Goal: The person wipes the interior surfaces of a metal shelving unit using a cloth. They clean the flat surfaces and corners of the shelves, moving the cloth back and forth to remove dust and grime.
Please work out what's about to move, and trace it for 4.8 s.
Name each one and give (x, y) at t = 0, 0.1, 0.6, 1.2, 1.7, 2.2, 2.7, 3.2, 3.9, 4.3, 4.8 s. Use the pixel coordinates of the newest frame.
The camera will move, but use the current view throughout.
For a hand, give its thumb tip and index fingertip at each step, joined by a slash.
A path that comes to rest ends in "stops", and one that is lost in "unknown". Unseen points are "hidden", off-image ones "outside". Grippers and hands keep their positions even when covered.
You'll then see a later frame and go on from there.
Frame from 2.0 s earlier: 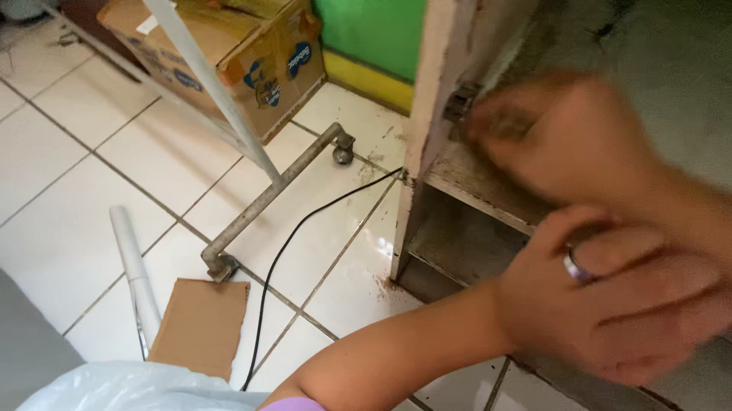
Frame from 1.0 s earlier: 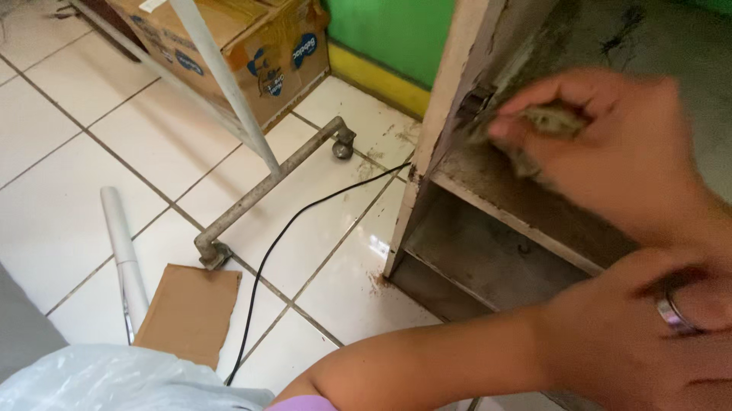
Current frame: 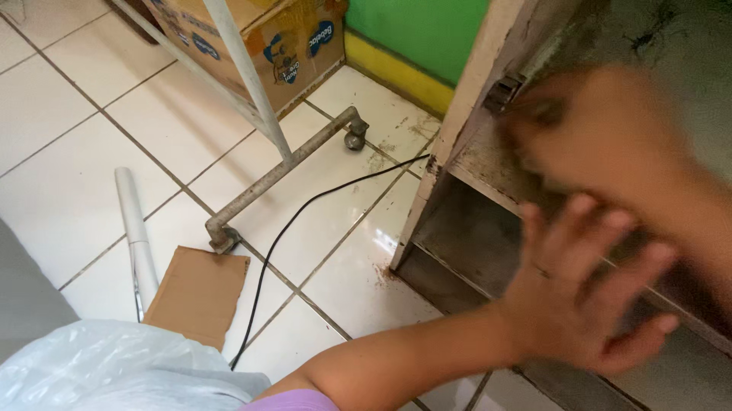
dirty beige cloth: (540, 118) (510, 134) (602, 144) (564, 177) (528, 253) (528, 247) (566, 285) (536, 304) (612, 240) (621, 196) (547, 231)
left hand: (672, 309)/(650, 218) (643, 289)/(599, 202) (661, 281)/(626, 180) (628, 254)/(571, 200) (585, 298)/(523, 257) (562, 288)/(509, 224) (598, 327)/(523, 265) (605, 346)/(564, 280) (635, 362)/(616, 307) (633, 324)/(601, 251) (630, 335)/(537, 257)
right hand: (518, 120)/(526, 110) (493, 149)/(503, 132) (588, 121)/(561, 111) (504, 153)/(508, 112) (486, 199)/(473, 182) (494, 180)/(505, 112) (522, 221)/(479, 183) (495, 207)/(498, 139) (574, 166)/(532, 113) (611, 109)/(636, 47) (513, 147)/(509, 135)

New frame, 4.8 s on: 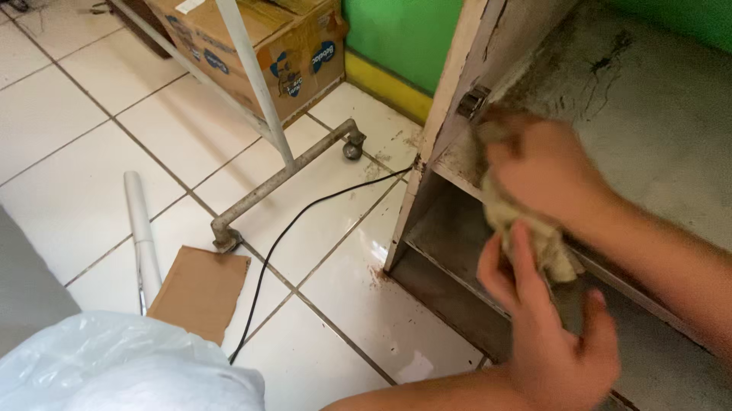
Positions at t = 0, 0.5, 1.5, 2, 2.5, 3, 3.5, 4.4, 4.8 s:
dirty beige cloth: (517, 215) (547, 189) (586, 69) (581, 69) (582, 49) (603, 56) (584, 111) (606, 69) (579, 115)
left hand: (585, 302)/(506, 235) (601, 299)/(534, 233) (623, 160)/(594, 119) (638, 140)/(639, 111) (614, 113)/(614, 56) (607, 127)/(599, 110) (692, 171)/(671, 159) (689, 136)/(668, 134) (716, 171)/(697, 162)
right hand: (489, 142)/(487, 133) (543, 115)/(522, 95) (587, 19)/outside (575, 42)/(569, 33) (618, 42)/(612, 34) (580, 14)/(601, 29) (547, 71)/(548, 75) (583, 23)/(582, 31) (547, 73)/(542, 61)

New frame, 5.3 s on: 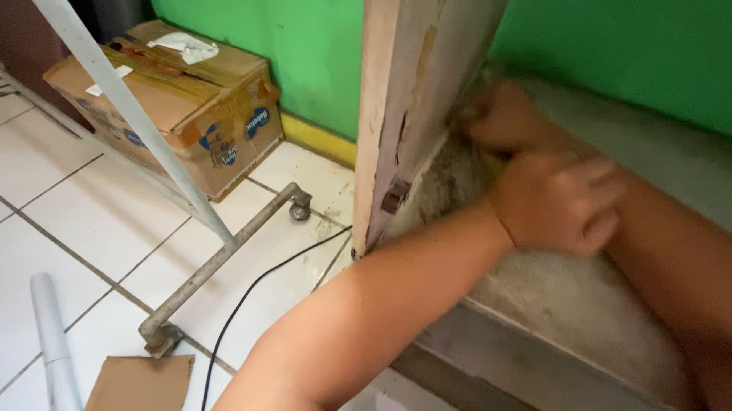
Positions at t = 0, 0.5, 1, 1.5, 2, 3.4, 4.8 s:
dirty beige cloth: (489, 162) (494, 148) (489, 129) (492, 133) (497, 122) (501, 159) (510, 126)
left hand: (607, 208)/(606, 197) (606, 196)/(613, 179) (583, 191)/(593, 150) (606, 186)/(603, 144) (598, 178)/(595, 144) (545, 215)/(537, 212) (557, 188)/(549, 190)
right hand: (460, 123)/(469, 121) (467, 107)/(480, 115) (474, 100)/(484, 99) (484, 84)/(493, 95) (486, 83)/(492, 93) (471, 122)/(463, 112) (481, 88)/(490, 89)

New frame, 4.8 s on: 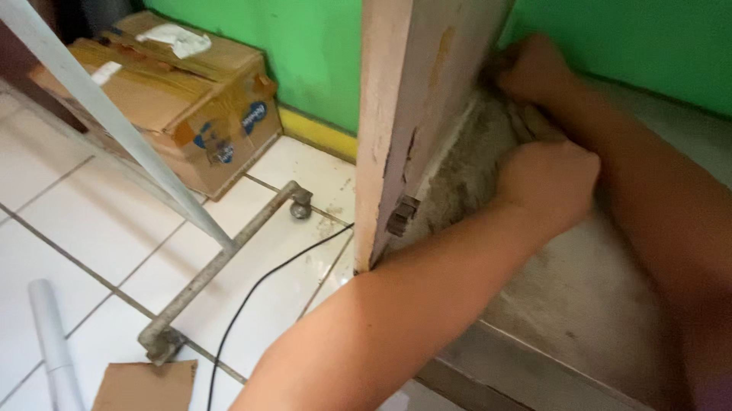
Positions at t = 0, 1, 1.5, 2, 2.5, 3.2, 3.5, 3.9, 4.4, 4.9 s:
dirty beige cloth: (524, 120) (508, 161) (497, 137) (550, 112) (521, 123) (524, 134) (539, 108) (518, 126) (534, 115) (529, 118)
left hand: (576, 189)/(567, 191) (604, 229)/(589, 226) (578, 207)/(562, 201) (562, 184)/(555, 154) (547, 189)/(524, 165) (555, 192)/(526, 183) (556, 191)/(534, 184) (548, 190)/(531, 183) (568, 191)/(541, 189) (562, 185)/(551, 185)
right hand: (492, 77)/(501, 78) (467, 144)/(457, 138) (481, 106)/(481, 95) (538, 46)/(544, 53) (491, 92)/(487, 84) (488, 98)/(486, 93) (506, 60)/(519, 57) (487, 105)/(488, 94) (511, 83)/(501, 73) (519, 64)/(521, 53)

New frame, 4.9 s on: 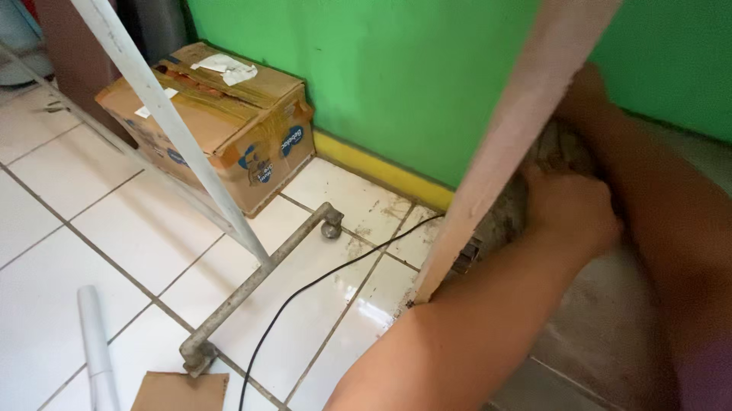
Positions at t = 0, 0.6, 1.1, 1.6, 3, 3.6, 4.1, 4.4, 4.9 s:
dirty beige cloth: (558, 148) (553, 149) (567, 150) (554, 149) (560, 146) (558, 141) (578, 162) (590, 156) (564, 147)
left hand: (599, 217)/(585, 217) (586, 214)/(574, 225) (589, 223)/(571, 229) (582, 220)/(571, 224) (586, 215)/(578, 221) (597, 202)/(591, 192) (604, 228)/(588, 229) (614, 224)/(597, 235) (591, 222)/(579, 220)
right hand: (545, 95)/(547, 84) (535, 91)/(545, 94) (541, 108)/(535, 102) (526, 101)/(554, 64) (525, 98)/(594, 30) (540, 84)/(621, 37) (529, 136)/(558, 69) (553, 121)/(560, 113) (529, 102)/(546, 104)

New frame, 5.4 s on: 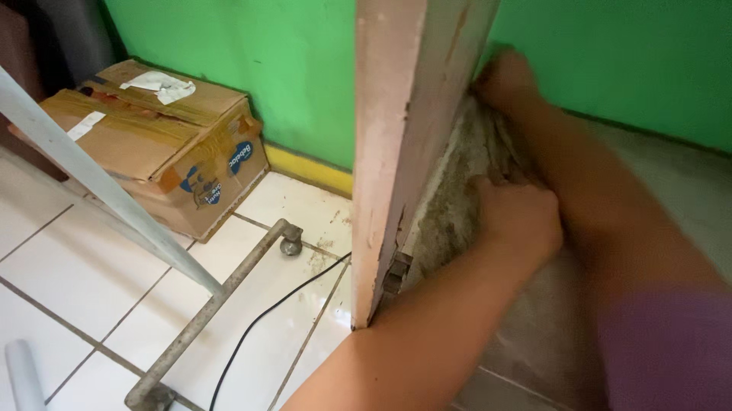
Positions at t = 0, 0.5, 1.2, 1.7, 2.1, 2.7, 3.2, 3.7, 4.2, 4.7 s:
dirty beige cloth: (501, 146) (527, 165) (588, 205) (608, 211) (724, 174) (585, 218) (525, 122) (457, 155) (538, 156) (498, 154)
left hand: (539, 225)/(528, 219) (541, 225)/(526, 231) (567, 225)/(539, 156) (609, 221)/(579, 199) (654, 276)/(647, 213) (616, 331)/(569, 237) (639, 340)/(576, 240) (632, 347)/(641, 226) (628, 337)/(632, 238) (629, 348)/(632, 228)
right hand: (473, 83)/(487, 84) (497, 125)/(498, 117) (564, 168)/(550, 171) (624, 151)/(610, 146) outside (572, 192)/(595, 144) (542, 94)/(555, 69) (485, 162)/(480, 149) (572, 122)/(553, 130) (517, 170)/(505, 157)

